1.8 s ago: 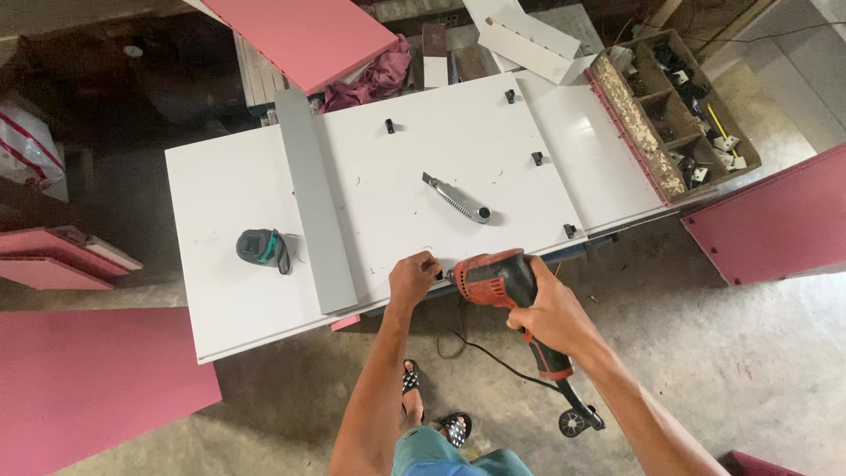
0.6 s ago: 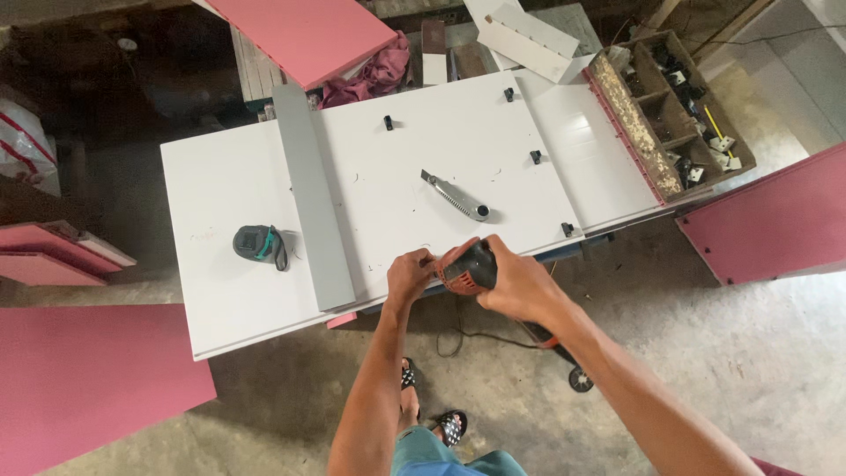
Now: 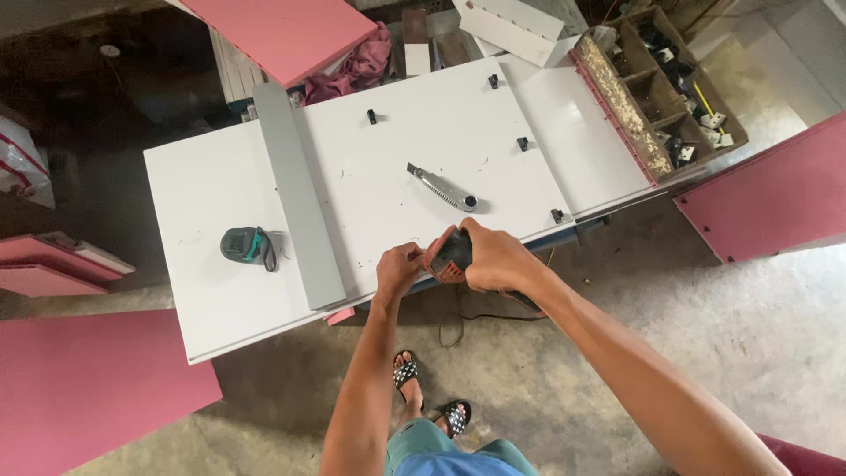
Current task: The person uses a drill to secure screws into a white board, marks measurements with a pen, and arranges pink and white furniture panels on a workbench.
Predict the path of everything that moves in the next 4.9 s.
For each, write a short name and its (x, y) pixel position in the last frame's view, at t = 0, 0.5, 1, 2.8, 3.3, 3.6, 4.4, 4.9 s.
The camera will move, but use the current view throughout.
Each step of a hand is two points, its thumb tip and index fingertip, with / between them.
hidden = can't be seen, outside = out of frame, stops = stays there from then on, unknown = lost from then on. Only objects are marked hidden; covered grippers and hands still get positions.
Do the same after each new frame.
red and black electric drill: (453, 257) (451, 257) (447, 253) hidden hidden hidden (493, 266) (493, 262)
small brass screw: hidden hidden hidden hidden hidden (543, 127) (393, 213) (422, 253)
left hand: (425, 258)/(425, 257) (425, 258)/(425, 258) (424, 257)/(424, 257) (560, 95)/(560, 79) (562, 99)/(558, 98) (532, 115)/(540, 114) (386, 204)/(387, 215) (422, 243)/(427, 247)

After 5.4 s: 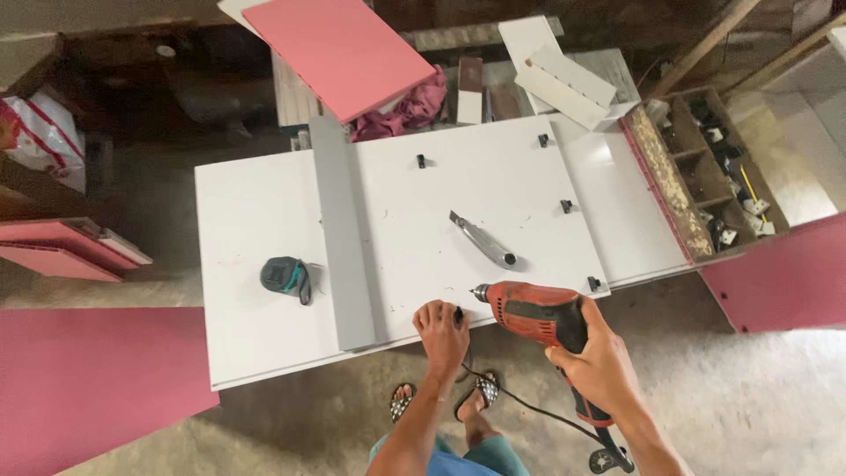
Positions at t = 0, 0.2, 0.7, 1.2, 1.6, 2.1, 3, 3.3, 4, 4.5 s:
red and black electric drill: (543, 316) (545, 319) (530, 307) (510, 308) (504, 311) (472, 298) (467, 295) (467, 298) (459, 307) (589, 256)
small brass screw: (471, 291) (481, 287) (496, 288) hidden hidden hidden hidden hidden hidden hidden
left hand: (467, 313)/(454, 308) (468, 316)/(453, 314) (462, 311)/(456, 317) (457, 314)/(453, 318) (459, 316)/(452, 318) (458, 319)/(451, 317) (463, 314)/(456, 314) (464, 313)/(456, 317) (456, 319)/(452, 321) (382, 276)/(333, 253)
right hand: (546, 345)/(559, 292) (559, 347)/(567, 306) (575, 328)/(566, 284) (529, 334)/(530, 291) (512, 338)/(516, 290) (483, 345)/(486, 274) (491, 339)/(485, 279) (493, 340)/(485, 279) (502, 340)/(461, 288) (598, 284)/(592, 270)

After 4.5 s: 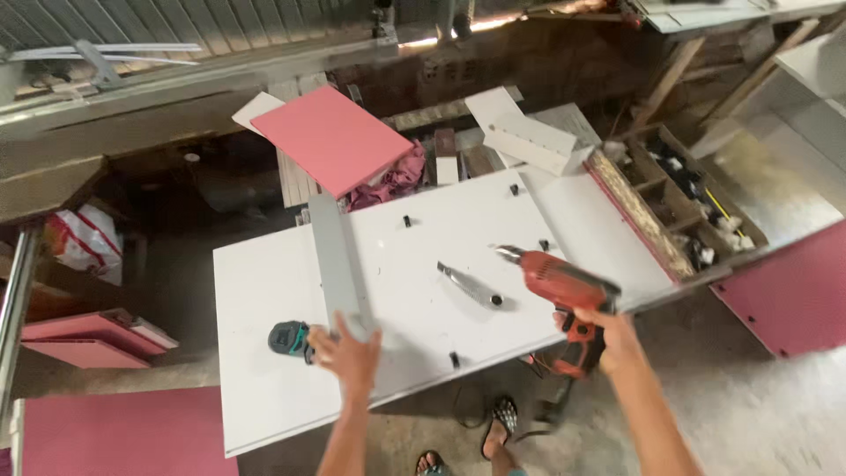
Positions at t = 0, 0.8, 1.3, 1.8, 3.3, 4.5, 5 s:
red and black electric drill: (570, 288) (546, 273) stops
long grey strip: (340, 282) (400, 294) (411, 284) stops
small black plastic bracket: hidden hidden hidden hidden hidden (486, 359) (439, 288)
left hand: (380, 327)/(334, 311) (431, 340)/(411, 320) (432, 337)/(404, 311) (450, 349)/(401, 318) (429, 337)/(428, 290) (492, 344)/(489, 337) (439, 289)/(439, 283)
right hand: (570, 311)/(566, 299) (552, 288)/(543, 284) (544, 279)/(571, 283) (536, 308)/(576, 291) (669, 177)/(667, 171) (504, 346)/(493, 354) (615, 265)/(607, 272)

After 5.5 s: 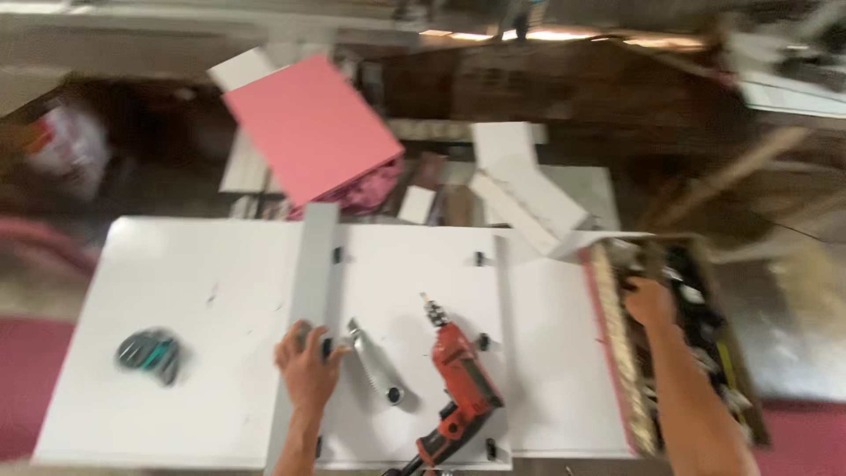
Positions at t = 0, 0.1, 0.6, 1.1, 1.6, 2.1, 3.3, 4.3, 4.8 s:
left hand: (339, 347)/(325, 329) (332, 352)/(328, 333) (330, 346)/(321, 331) (329, 350)/(312, 328) (329, 353)/(315, 323) (331, 347)/(320, 321) (329, 348)/(302, 313) (328, 350)/(329, 342) (331, 356)/(311, 319)
right hand: (629, 296)/(627, 281) (630, 298)/(628, 276) (624, 277)/(622, 272) (414, 285)/(415, 287) (414, 292)/(413, 290) (457, 369)/(479, 350) (468, 394)/(469, 391) (466, 399)/(470, 393) (461, 399)/(470, 395)

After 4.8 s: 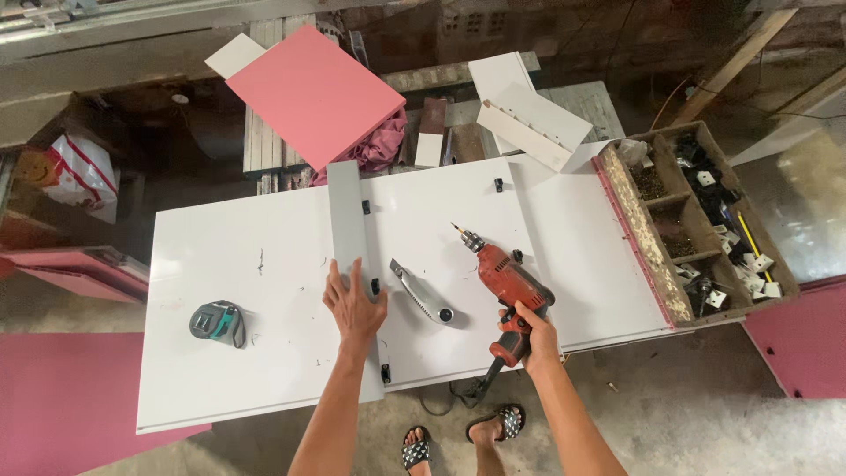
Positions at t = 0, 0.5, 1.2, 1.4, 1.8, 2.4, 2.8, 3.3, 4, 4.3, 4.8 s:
red and black electric drill: (513, 284) (512, 284) (502, 264) (451, 253) (398, 249) (379, 252) (360, 253) (349, 251) stops
small brass screw: (453, 225) (453, 225) (399, 213) (387, 253) hidden hidden hidden hidden hidden hidden hidden
left hand: (383, 293)/(358, 261) (381, 290)/(374, 279) (380, 289)/(366, 266) (382, 290)/(369, 271) (384, 289)/(370, 279) (385, 290)/(366, 276) (385, 290)/(364, 265) (385, 290)/(365, 270) (387, 293)/(362, 267) stops
right hand: (511, 300)/(517, 300) (514, 302)/(516, 299) (513, 307)/(518, 269) (455, 302)/(466, 249) (407, 283)/(415, 229) (393, 283)/(400, 228) (378, 281)/(380, 231) (366, 279)/(372, 230) (373, 279)/(373, 235) (372, 279)/(370, 235) (371, 275)/(366, 232)

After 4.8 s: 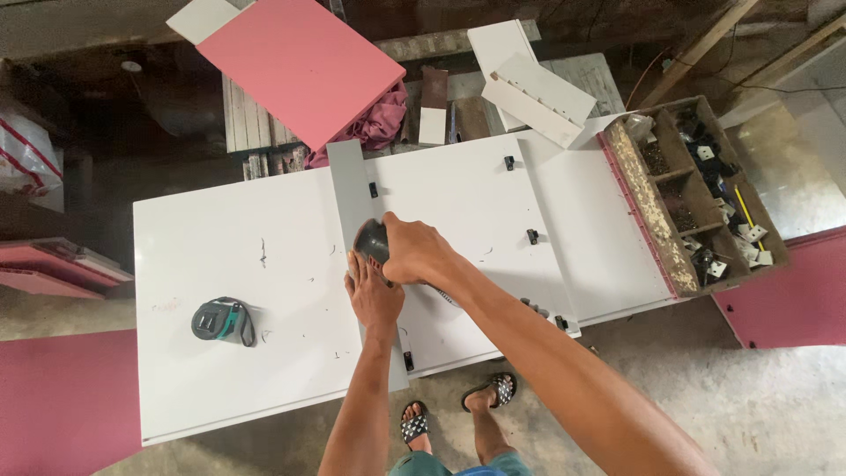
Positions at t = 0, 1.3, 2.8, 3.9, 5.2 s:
red and black electric drill: (373, 243) (392, 252) (649, 319) (605, 223) (605, 229)
left hand: (395, 281)/(366, 252) (398, 279)/(374, 249) (369, 260)/(338, 233) (363, 264)/(335, 244) (366, 264)/(335, 244)
right hand: (403, 266)/(388, 219) (410, 270)/(379, 233) (659, 350)/(637, 333) (629, 233)/(623, 233) (654, 139)/(655, 143)

